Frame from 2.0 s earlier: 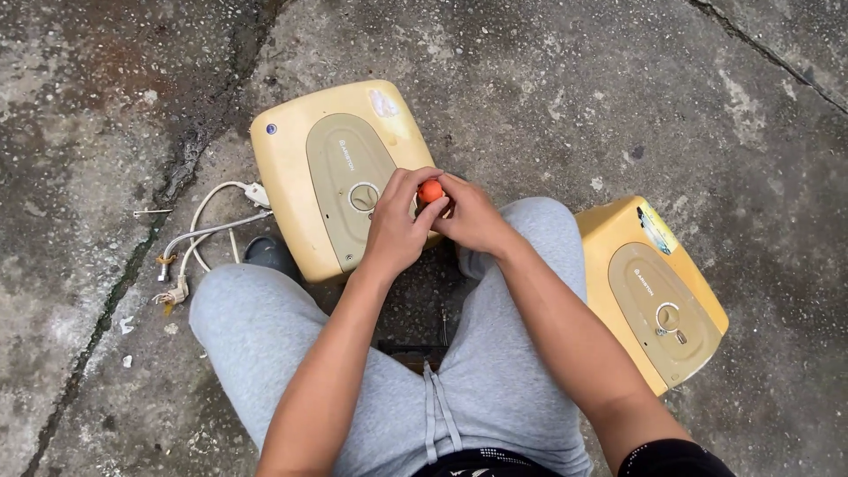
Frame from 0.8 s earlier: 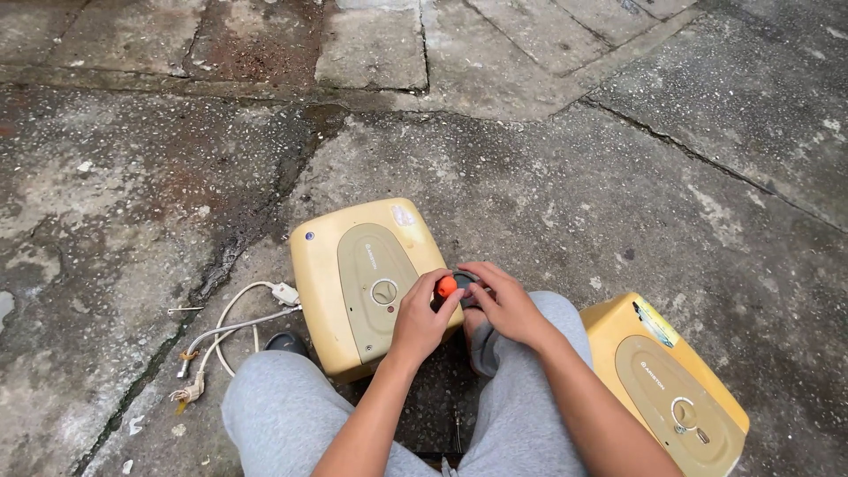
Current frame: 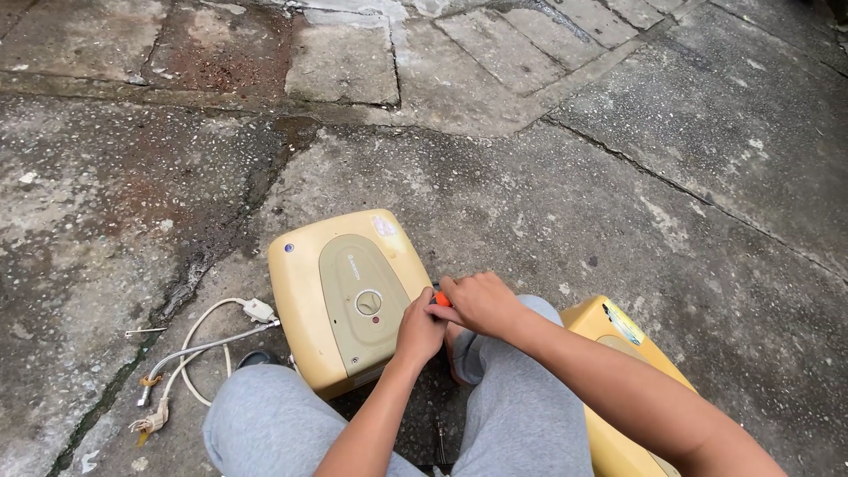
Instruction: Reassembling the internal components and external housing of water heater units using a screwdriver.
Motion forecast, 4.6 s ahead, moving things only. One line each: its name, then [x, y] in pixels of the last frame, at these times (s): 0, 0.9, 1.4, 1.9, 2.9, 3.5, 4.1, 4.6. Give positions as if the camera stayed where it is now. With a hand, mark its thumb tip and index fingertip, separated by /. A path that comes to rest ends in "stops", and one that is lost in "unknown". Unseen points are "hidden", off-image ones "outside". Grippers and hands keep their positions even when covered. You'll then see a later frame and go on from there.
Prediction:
orange and dark gray screwdriver: [441, 301] [450, 306] [457, 313] [460, 311] [446, 307] stops
left hand: [446, 313]/[439, 310] [452, 318]/[446, 306] [454, 332]/[446, 308] [454, 331]/[448, 314] [447, 324]/[442, 307] stops
right hand: [434, 312]/[457, 297] [451, 313]/[473, 307] [450, 315]/[486, 310] [452, 314]/[484, 309] [437, 315]/[449, 301] [436, 318]/[437, 292] [442, 316]/[443, 293] [434, 313]/[449, 297]

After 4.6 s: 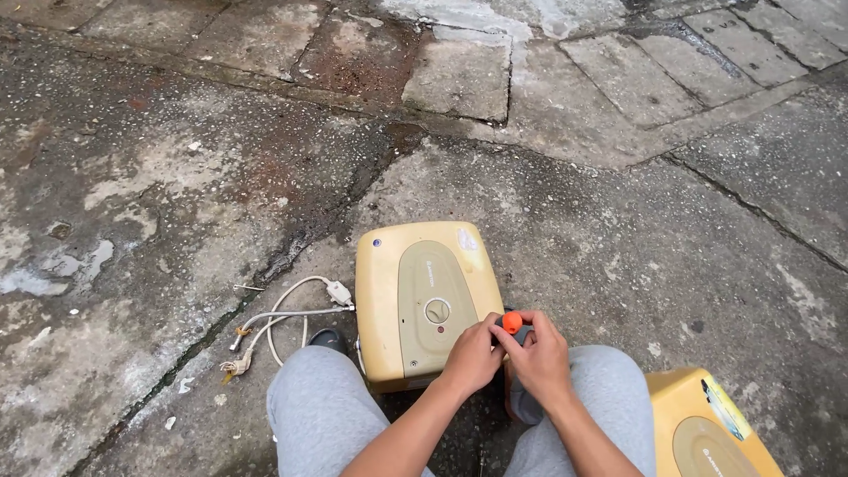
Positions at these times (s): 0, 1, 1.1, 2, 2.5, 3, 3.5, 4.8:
orange and dark gray screwdriver: [507, 326] [496, 332] [502, 342] [517, 352] [525, 353] [512, 351] [507, 336] [507, 334]
left hand: [501, 346]/[501, 329] [479, 334]/[486, 319] [452, 321]/[459, 308] [430, 328]/[435, 314] [433, 328]/[437, 320] [430, 329]/[435, 317] [425, 315]/[430, 305] [425, 315]/[430, 305]
right hand: [496, 332]/[516, 320] [494, 337]/[507, 316] [518, 346]/[527, 329] [546, 350]/[533, 340] [555, 367]/[544, 341] [518, 348]/[539, 355] [521, 337]/[537, 344] [516, 338]/[526, 332]

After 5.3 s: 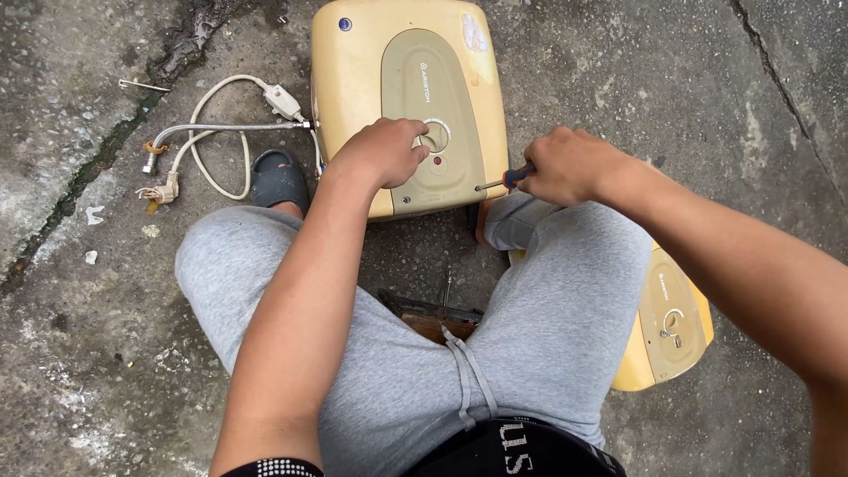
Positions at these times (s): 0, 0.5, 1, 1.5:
right hand: [524, 181]/[546, 184] [544, 192]/[546, 178] [543, 198]/[533, 170] [525, 197]/[535, 176]

